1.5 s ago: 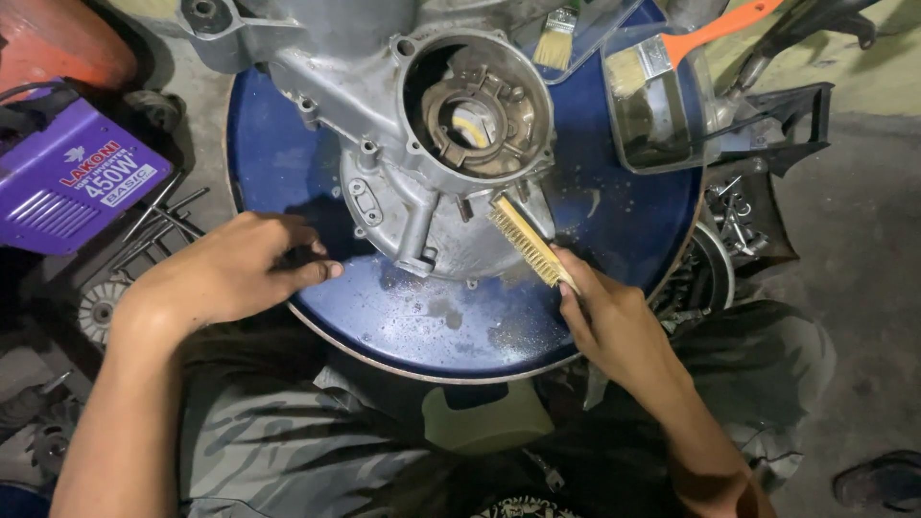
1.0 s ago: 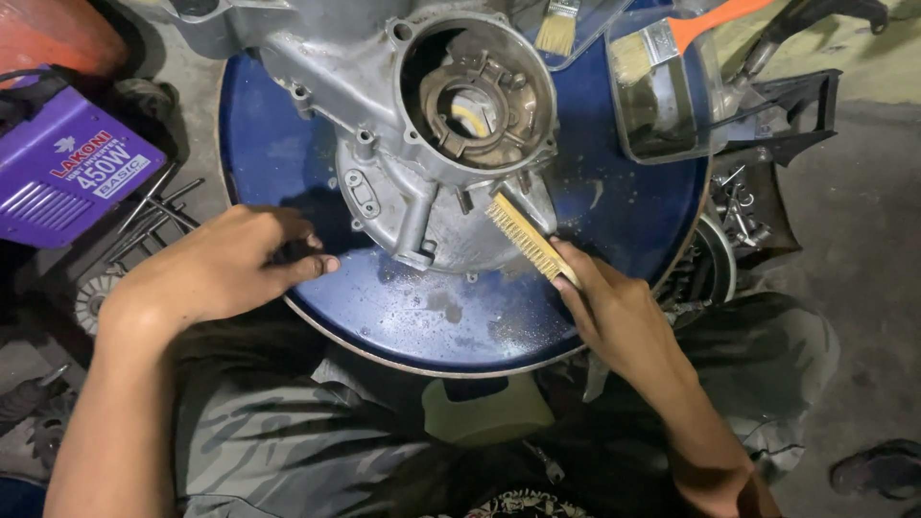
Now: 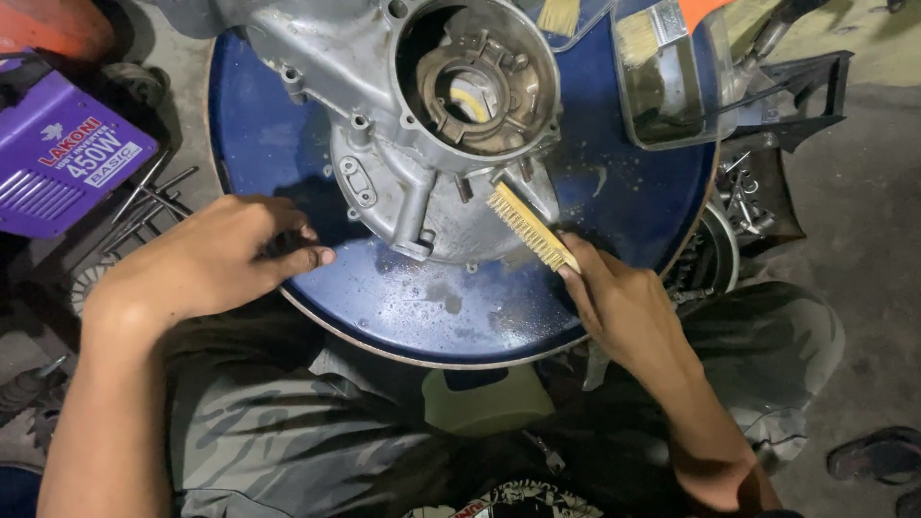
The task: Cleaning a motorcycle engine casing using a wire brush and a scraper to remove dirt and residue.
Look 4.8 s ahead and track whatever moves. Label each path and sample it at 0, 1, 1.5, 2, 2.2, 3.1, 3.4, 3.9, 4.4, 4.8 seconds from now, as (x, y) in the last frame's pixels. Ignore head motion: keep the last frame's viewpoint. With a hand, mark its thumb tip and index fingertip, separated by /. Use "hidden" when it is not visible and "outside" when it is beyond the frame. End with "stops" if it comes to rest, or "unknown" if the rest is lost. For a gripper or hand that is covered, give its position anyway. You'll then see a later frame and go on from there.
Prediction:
wooden-handled wire brush: (534, 230) (537, 229) (539, 226) (541, 217) (541, 218) (536, 237) (540, 264) (522, 262) (550, 269) (601, 266)
left hand: (328, 259)/(312, 257) (316, 266)/(303, 269) (312, 270)/(302, 271) (313, 271)/(295, 270) (311, 270)/(294, 273) (330, 263)/(306, 269) (365, 270)/(359, 253) (418, 271)/(418, 251) (430, 268)/(422, 254) (427, 276)/(412, 247)
right hand: (566, 274)/(566, 237) (570, 274)/(571, 237) (570, 265)/(586, 269) (567, 256)/(588, 271) (573, 263)/(585, 270) (566, 277)/(572, 249) (559, 301)/(549, 248) (537, 314)/(533, 293) (566, 313)/(561, 285) (601, 308)/(603, 274)

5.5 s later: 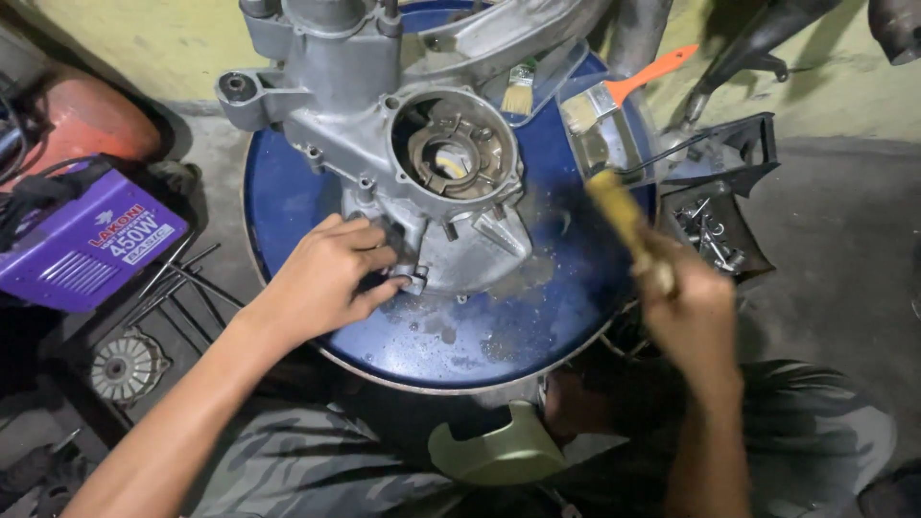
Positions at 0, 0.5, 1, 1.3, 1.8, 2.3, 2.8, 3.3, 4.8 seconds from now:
wooden-handled wire brush: (627, 227) (615, 155) (517, 280) (509, 287) (483, 301) (499, 306) (524, 279) (501, 294) (508, 294)
left hand: (404, 286)/(385, 273) (403, 285)/(388, 270) (408, 290)/(398, 266) (408, 287)/(402, 268) (407, 290)/(405, 265) (405, 289)/(394, 270) (406, 289)/(398, 267) (404, 289)/(388, 272) (418, 291)/(452, 255)
right hand: (650, 266)/(641, 230) (641, 182)/(624, 156) (536, 320)/(529, 292) (531, 335)/(521, 292) (500, 346)/(491, 301) (529, 352)/(510, 317) (545, 324)/(532, 283) (516, 336)/(507, 301) (524, 336)/(510, 288)

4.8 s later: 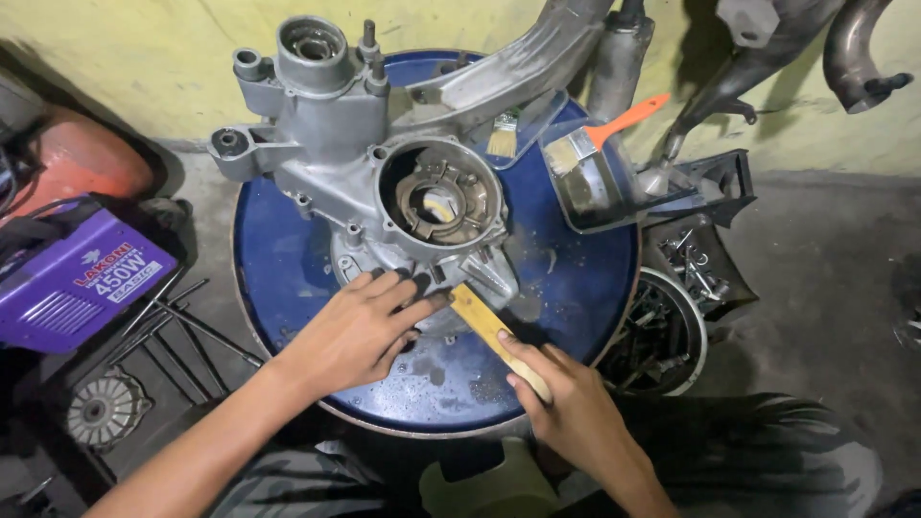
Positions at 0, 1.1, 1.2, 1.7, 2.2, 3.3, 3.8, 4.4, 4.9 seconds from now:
wooden-handled wire brush: (498, 338) (491, 337) (491, 338) (495, 339) (491, 335) (486, 348) (487, 346) (486, 348) (479, 352)
left hand: (408, 336)/(441, 301) (404, 334)/(440, 297) (407, 340)/(432, 299) (411, 336)/(445, 296) (414, 339)/(441, 292) (413, 342)/(398, 309) stops
right hand: (515, 381)/(500, 332) (510, 380)/(495, 331) (510, 379)/(495, 331) (517, 382)/(499, 333) (509, 376)/(493, 331) (513, 395)/(489, 357) (511, 397)/(490, 349) (503, 398)/(486, 350) (494, 396)/(482, 352)

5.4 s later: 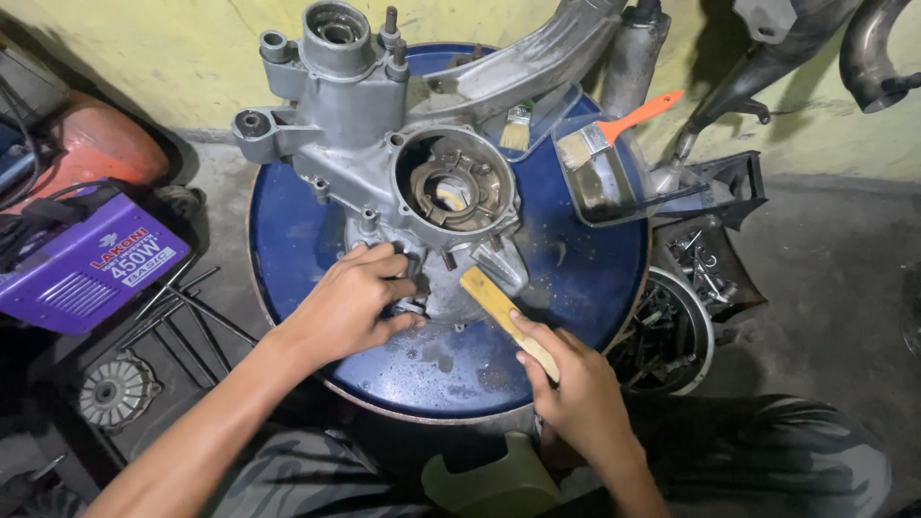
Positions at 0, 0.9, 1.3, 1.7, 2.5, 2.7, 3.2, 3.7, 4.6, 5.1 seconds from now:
wooden-handled wire brush: (508, 319) (504, 303) (500, 308) (504, 306) (517, 312) (502, 330) (484, 339) (500, 357) (536, 373) (555, 294)
left hand: (421, 329)/(407, 299) (421, 326)/(413, 298) (411, 338)/(414, 302) (404, 418)/(400, 368) (445, 303)/(426, 295) (433, 310)/(418, 296) (412, 313)/(401, 277) (412, 316)/(404, 290) (483, 358)/(484, 282) (482, 357)/(477, 284)
right hand: (524, 360)/(514, 314) (516, 345)/(509, 300) (515, 347)/(505, 306) (522, 342)/(508, 303) (533, 349)/(521, 308) (521, 373)/(507, 332) (505, 384)/(487, 337) (526, 384)/(502, 344) (588, 435)/(542, 370) (594, 327)/(563, 292)

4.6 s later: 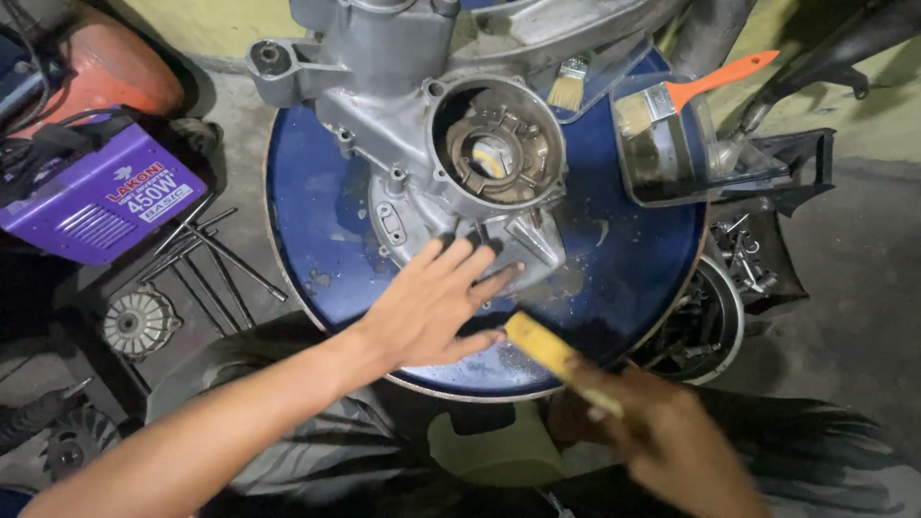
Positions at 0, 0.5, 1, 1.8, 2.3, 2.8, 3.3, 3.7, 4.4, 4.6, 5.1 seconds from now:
wooden-handled wire brush: (561, 361) (593, 281) (586, 261) (539, 277) (570, 271) (532, 267) (550, 260) (521, 274) (546, 272) (563, 258) (554, 268)
left hand: (508, 342)/(516, 260) (506, 341)/(508, 262) (516, 333)/(504, 256) (452, 313)/(448, 284) (443, 291)/(426, 295) (438, 283)/(424, 291) (433, 284)/(420, 293) stops
right hand: (609, 430)/(568, 360) (633, 321)/(603, 280) (626, 295)/(595, 252) (568, 303)/(547, 298) (602, 293)/(571, 276) (560, 291)/(531, 270) (575, 279)/(548, 260) (546, 303)/(519, 275) (573, 300)/(547, 280) (587, 290)/(571, 290) (577, 312)/(565, 306)

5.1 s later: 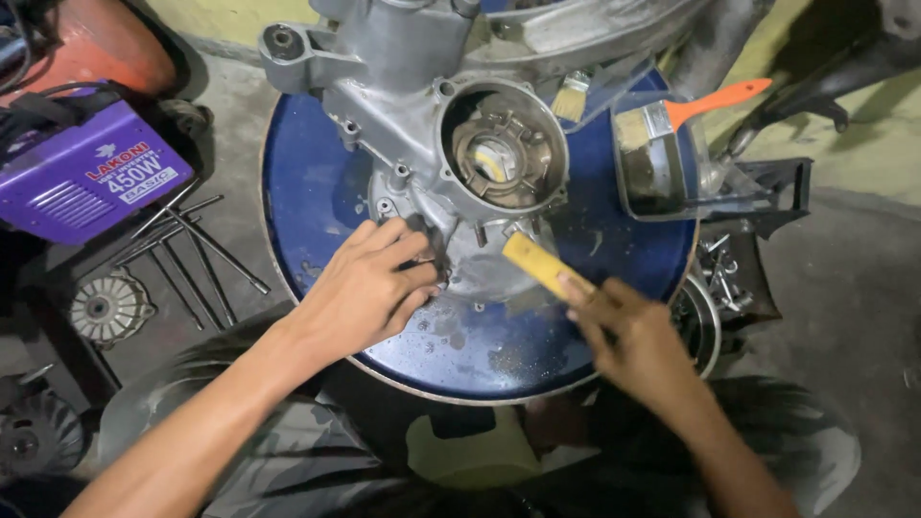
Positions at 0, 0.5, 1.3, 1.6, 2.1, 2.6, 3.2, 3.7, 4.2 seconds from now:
wooden-handled wire brush: (554, 276) (565, 274) (533, 298) (520, 308) (516, 307) (517, 320) (553, 301) (541, 300) (513, 310)
left hand: (432, 283)/(425, 289) (442, 293)/(430, 283) (445, 305)/(446, 272) (441, 304)/(438, 272) (438, 303)/(440, 267) (426, 302)/(443, 273) (408, 285)/(408, 256) (428, 291)/(441, 260) (426, 290)/(434, 266)
right hand: (574, 321)/(563, 315) (595, 328)/(570, 279) (562, 343)/(542, 311) (546, 357)/(525, 314) (548, 350)/(520, 310) (536, 369)/(524, 323) (559, 348)/(557, 299) (558, 353)/(543, 341) (538, 369)/(516, 318)

